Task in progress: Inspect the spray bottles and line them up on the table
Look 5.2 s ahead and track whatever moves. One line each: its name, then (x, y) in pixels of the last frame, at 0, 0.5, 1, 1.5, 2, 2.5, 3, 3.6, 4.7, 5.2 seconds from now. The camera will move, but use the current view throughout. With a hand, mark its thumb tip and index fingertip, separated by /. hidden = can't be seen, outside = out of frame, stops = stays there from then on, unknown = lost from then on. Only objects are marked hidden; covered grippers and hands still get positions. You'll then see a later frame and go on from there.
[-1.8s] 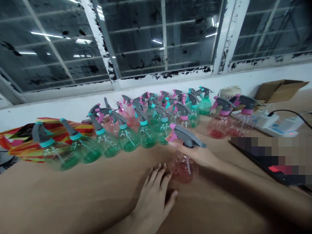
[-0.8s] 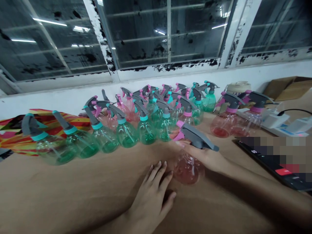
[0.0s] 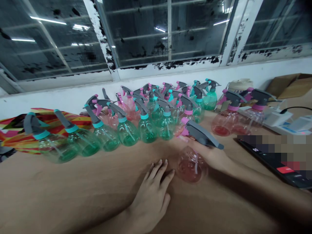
pink spray bottle with grey head: (192, 157) (192, 157) (193, 157) (193, 157) (193, 157) (193, 157) (194, 157) (195, 157) (214, 147) (208, 122)
left hand: (161, 192)/(174, 173) (168, 187)/(175, 172) (168, 187)/(174, 172) (168, 188)/(174, 172) (168, 187)/(174, 172) stops
right hand: (182, 139)/(182, 139) (183, 140)/(183, 141) (182, 140)/(186, 144) (183, 142)/(182, 143) (181, 141)/(182, 143) (183, 140)/(182, 140) (183, 140)/(183, 142) (183, 138)/(187, 142) (214, 138)/(218, 135) (207, 116)/(212, 118)

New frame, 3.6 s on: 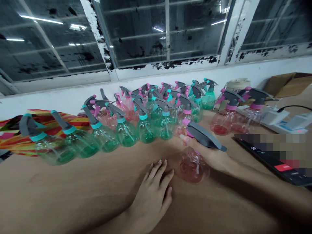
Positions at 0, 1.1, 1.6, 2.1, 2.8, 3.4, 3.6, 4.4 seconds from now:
pink spray bottle with grey head: (194, 158) (213, 148) (207, 122) (209, 117) stops
darker pink spray bottle with grey head: (225, 117) (225, 117) (225, 117) (225, 117) (238, 131) (256, 150) (245, 172) hidden
right hand: (182, 138)/(186, 142) (213, 137)/(216, 134) (206, 115)/(211, 117) (203, 113)/(207, 112) unknown

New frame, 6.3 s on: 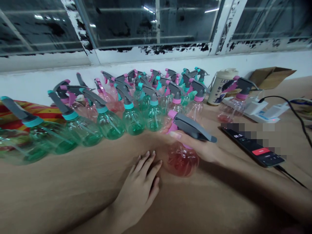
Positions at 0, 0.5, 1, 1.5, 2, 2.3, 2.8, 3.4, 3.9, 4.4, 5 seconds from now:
right hand: (171, 135)/(168, 136) (171, 133)/(171, 134) (169, 135)/(167, 129) (169, 132)/(175, 135) (168, 134)/(168, 132) (167, 136)/(169, 132) (170, 132)/(171, 135) (171, 133)/(168, 130) (170, 133)/(170, 131) (171, 133)/(175, 137) (174, 145)/(179, 130)

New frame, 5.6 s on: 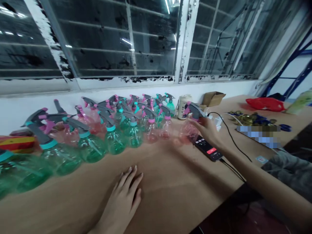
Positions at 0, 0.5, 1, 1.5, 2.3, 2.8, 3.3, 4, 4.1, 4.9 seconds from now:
darker pink spray bottle with grey head: (190, 126) (181, 122) stops
pink spray bottle with grey head: (185, 123) (185, 123) (192, 112) (192, 120) (249, 120) (175, 174) (162, 176) (143, 179) (143, 182) (142, 170)
right hand: (190, 121)/(190, 121) (180, 114)/(181, 116) (180, 119)/(184, 116) (195, 113)/(196, 110) (199, 124)/(200, 124) (160, 167)/(162, 160) unknown

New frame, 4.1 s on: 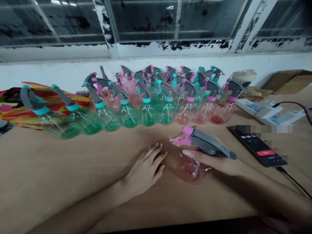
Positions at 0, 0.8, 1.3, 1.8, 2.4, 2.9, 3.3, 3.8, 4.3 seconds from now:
pink spray bottle with grey head: (196, 159) (193, 149) stops
left hand: (163, 164)/(167, 153) (164, 164)/(168, 154) (163, 163)/(167, 152) (162, 164)/(167, 152) (162, 164)/(167, 152) (162, 164)/(166, 152) (161, 162)/(163, 147) stops
right hand: (185, 152)/(176, 137) (185, 138)/(179, 136) (184, 144)/(178, 135) (186, 142)/(182, 137) (185, 144)/(178, 135) (187, 142)/(180, 139) (186, 144)/(176, 132) (186, 141)/(185, 141) (185, 141)/(177, 133)

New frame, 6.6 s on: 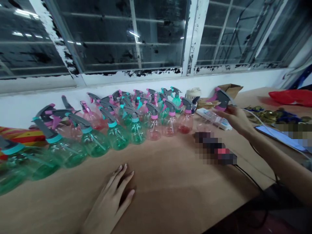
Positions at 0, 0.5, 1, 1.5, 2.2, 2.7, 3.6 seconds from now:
pink spray bottle with grey head: (214, 113) (200, 116) stops
green spray bottle with grey head: (5, 174) (5, 174) (5, 174) (5, 174) outside outside (150, 172)
right hand: (214, 111)/(213, 110) (200, 111)/(200, 108) (209, 117)/(215, 109) (47, 188)/(53, 181) outside outside (138, 162)/(135, 158)

